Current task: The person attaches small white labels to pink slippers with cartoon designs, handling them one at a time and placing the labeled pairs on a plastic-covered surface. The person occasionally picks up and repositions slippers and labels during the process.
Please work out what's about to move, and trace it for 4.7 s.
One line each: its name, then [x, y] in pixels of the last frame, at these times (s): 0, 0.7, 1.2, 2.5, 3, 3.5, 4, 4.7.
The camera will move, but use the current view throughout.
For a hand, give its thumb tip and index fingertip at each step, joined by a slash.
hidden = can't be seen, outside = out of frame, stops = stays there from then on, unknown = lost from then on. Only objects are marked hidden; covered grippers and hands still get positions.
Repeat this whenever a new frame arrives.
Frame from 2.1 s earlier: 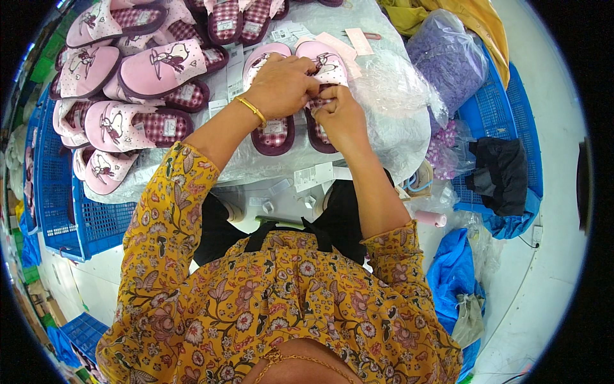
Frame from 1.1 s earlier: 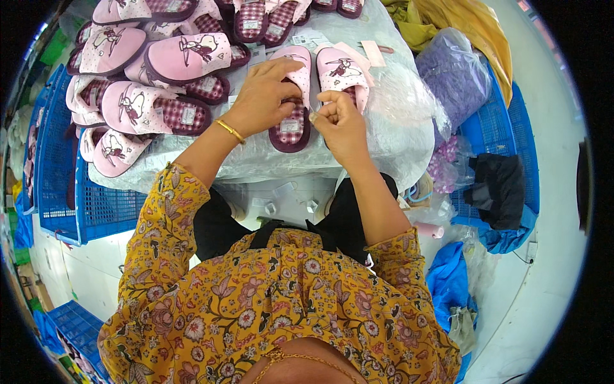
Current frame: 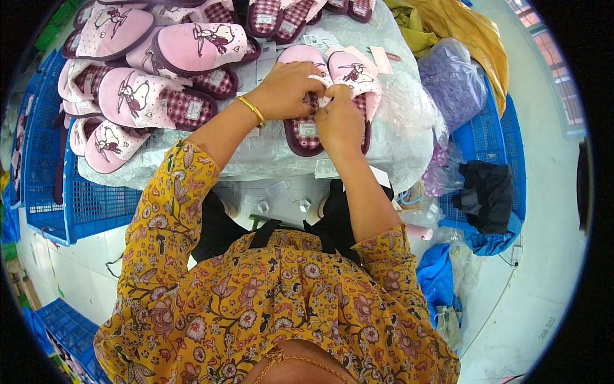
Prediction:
bunch of white hang tags on a string: [334, 170] [334, 170] [348, 180] [340, 154] [339, 162] [342, 152] [334, 126] [330, 119]
left hand: [307, 109]/[317, 95] [308, 94]/[316, 90] [310, 77]/[310, 73] [329, 93]/[330, 94] [321, 107]/[327, 106] [320, 110]/[327, 109] [319, 115]/[328, 109] [317, 116]/[327, 110]
right hand: [326, 110]/[332, 96] [323, 107]/[330, 95] [351, 153]/[363, 141] [347, 155]/[351, 132] [343, 157]/[345, 142] [354, 139]/[353, 125] [341, 148]/[349, 136] [353, 131]/[359, 123]

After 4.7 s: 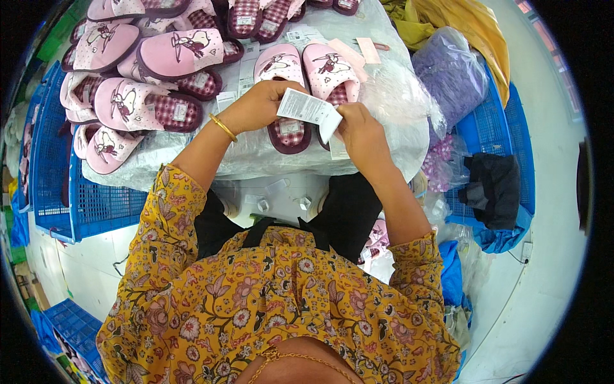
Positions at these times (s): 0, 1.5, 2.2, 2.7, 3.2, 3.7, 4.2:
pink cartoon slipper: [283, 98] [283, 98] [283, 98] [283, 98] [283, 98] [285, 96] [302, 109]
bunch of white hang tags on a string: [311, 111] [310, 141] [310, 144] [309, 145] [308, 140] [289, 124] [330, 151]
left hand: [298, 110]/[308, 103] [312, 110]/[316, 105] [314, 113]/[315, 107] [315, 112]/[316, 108] [303, 105]/[303, 99] [273, 96]/[263, 79] [244, 115]/[238, 101]
right hand: [335, 123]/[340, 114] [326, 111]/[332, 99] [322, 114]/[327, 102] [327, 115]/[331, 101] [327, 112]/[336, 94] [296, 103]/[314, 69] [328, 105]/[333, 98]

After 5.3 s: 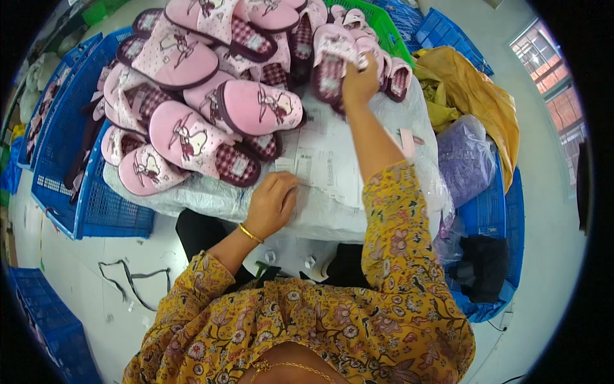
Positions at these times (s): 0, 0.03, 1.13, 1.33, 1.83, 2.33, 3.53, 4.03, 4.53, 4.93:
pink cartoon slipper: [369, 69] [372, 68] [357, 68] stops
pale pink card tag: hidden hidden [385, 143] [383, 141] [382, 143] [390, 140] [380, 158] [416, 187] [421, 199] [405, 228]
thin clear plastic tag string: hidden hidden hidden hidden hidden hidden hidden hidden [418, 249] [401, 277]
left hand: [292, 192]/[295, 182] [291, 191]/[295, 182] [284, 178]/[283, 168] [284, 179]/[283, 168] [283, 178]/[280, 168] [298, 168]/[296, 148] [386, 161]/[380, 154] [415, 184]/[411, 180] [412, 199]/[409, 197] [390, 228]/[389, 224]
right hand: [349, 63]/[368, 53] [357, 59]/[371, 51] [388, 158]/[398, 147] [386, 156]/[397, 146] [379, 155]/[391, 142] [395, 142]/[397, 138] [392, 189]/[396, 185] [372, 225]/[376, 221] [422, 238]/[429, 230] [419, 239]/[425, 227]

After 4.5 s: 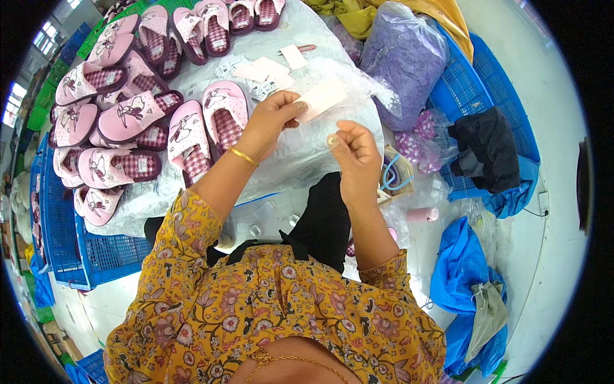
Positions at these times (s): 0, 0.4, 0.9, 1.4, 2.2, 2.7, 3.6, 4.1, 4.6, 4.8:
pale pink card tag: [319, 100] [308, 139] [293, 134] [292, 137] [285, 144] [287, 146] [268, 212] [274, 201] [280, 190] [282, 186]
thin clear plastic tag string: [335, 154] [334, 196] [330, 200] [317, 219] [308, 221] [308, 222] [294, 196] [287, 175] [279, 157] [286, 164]
left hand: [304, 105]/[303, 105] [291, 147]/[291, 144] [283, 148]/[289, 141] [284, 155]/[289, 145] [281, 161]/[286, 154] [281, 164]/[286, 155] [281, 188]/[279, 185] [251, 150]/[247, 132] [224, 119]/[209, 102] [222, 126]/[218, 101]
right hand: [331, 138]/[339, 125] [328, 141]/[335, 126] [317, 161]/[329, 141] [299, 173]/[302, 161] [300, 173]/[302, 161] [300, 173]/[304, 160] [292, 199]/[291, 190] [286, 173]/[288, 165] [279, 155]/[280, 149] [285, 156]/[286, 150]

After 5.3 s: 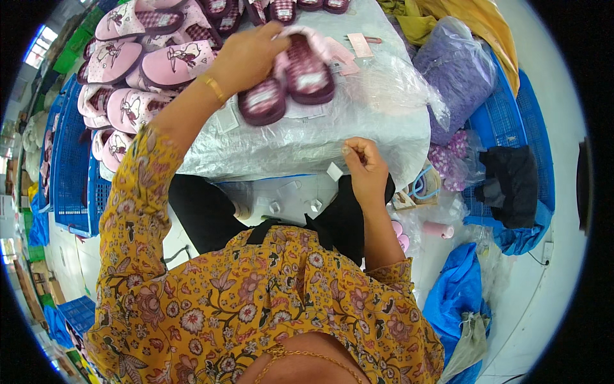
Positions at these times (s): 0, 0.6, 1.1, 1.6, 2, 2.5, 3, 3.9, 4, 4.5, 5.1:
pink cartoon slipper: [259, 83] [311, 76] stops
pink cartoon slipper: [307, 64] [349, 65] stops
pale pink card tag: [334, 172] [324, 173] [316, 174] [312, 183] hidden hidden hidden [275, 190] [274, 190] [277, 190] [280, 191]
thin clear plastic tag string: [343, 156] [338, 159] [334, 162] [309, 155] [281, 141] hidden hidden [271, 166] [272, 164] [276, 172] [273, 174]
white folded barcode label: hidden hidden [246, 91] [260, 97] [266, 137] [258, 155] [256, 177] [256, 184] [259, 183] [264, 172] [262, 193]
left hand: [272, 50]/[284, 44] [335, 141]/[370, 84] [241, 100]/[240, 85] [247, 128]/[248, 119] [253, 173]/[248, 151] [258, 171]/[260, 167] [264, 178]/[262, 171] [259, 164]/[265, 168] [260, 164]/[264, 167] [259, 167]/[260, 163] [262, 172]/[264, 177]
right hand: [345, 149]/[347, 144] [347, 160]/[350, 156] [339, 160]/[341, 155] [306, 147]/[307, 141] [279, 139]/[281, 136] [267, 162]/[265, 156] [266, 169]/[266, 162] [272, 161]/[275, 155] [274, 160]/[276, 155] [276, 171]/[280, 156] [279, 176]/[282, 171]

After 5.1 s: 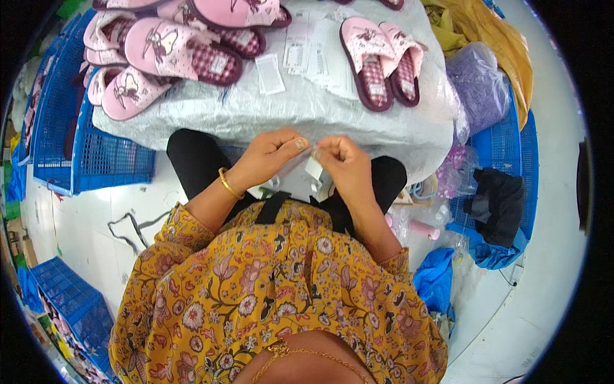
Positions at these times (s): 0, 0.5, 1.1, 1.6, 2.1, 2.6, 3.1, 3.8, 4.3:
thin clear plastic tag string: [312, 150] [311, 152] [360, 148] [350, 146] [338, 153] [334, 149] [320, 132] [299, 112] [303, 114]
white folded barcode label: [296, 167] [306, 172] [344, 141] [331, 150] [333, 175] [311, 163] [321, 164] [294, 152] [294, 154]
small white printed label: [270, 74] [270, 74] [271, 78] [271, 81] [275, 85] [277, 81] [280, 62] [307, 78] [315, 83]
left hand: [303, 145]/[301, 150] [306, 147]/[301, 146] [278, 70]/[279, 59] [259, 70]/[256, 60] [271, 91]/[265, 68] [271, 80]/[258, 66] [262, 56]/[253, 53] [294, 84]/[287, 80] [296, 88]/[293, 84]
right hand: [317, 153]/[319, 148] [316, 158]/[318, 153] [361, 150]/[364, 144] [352, 149]/[355, 144] [344, 149]/[347, 146] [337, 149]/[341, 145] [320, 132]/[322, 125] [299, 94]/[312, 74] [305, 98]/[315, 79]

